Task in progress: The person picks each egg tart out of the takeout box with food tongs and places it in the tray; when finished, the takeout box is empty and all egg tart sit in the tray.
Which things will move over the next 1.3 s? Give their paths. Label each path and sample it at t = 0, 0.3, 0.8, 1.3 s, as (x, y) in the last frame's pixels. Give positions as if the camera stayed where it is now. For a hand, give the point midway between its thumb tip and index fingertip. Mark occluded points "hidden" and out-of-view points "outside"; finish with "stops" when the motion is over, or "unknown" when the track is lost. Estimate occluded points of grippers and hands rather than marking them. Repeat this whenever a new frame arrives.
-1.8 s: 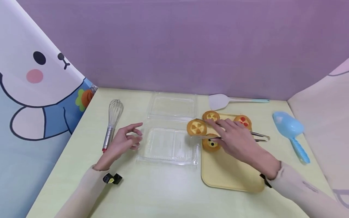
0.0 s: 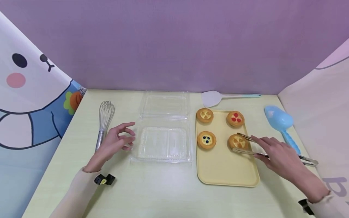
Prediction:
metal food tongs: (276, 152) (276, 152) (281, 152) (286, 148)
right hand: (252, 147) (253, 147) (257, 147) (265, 140)

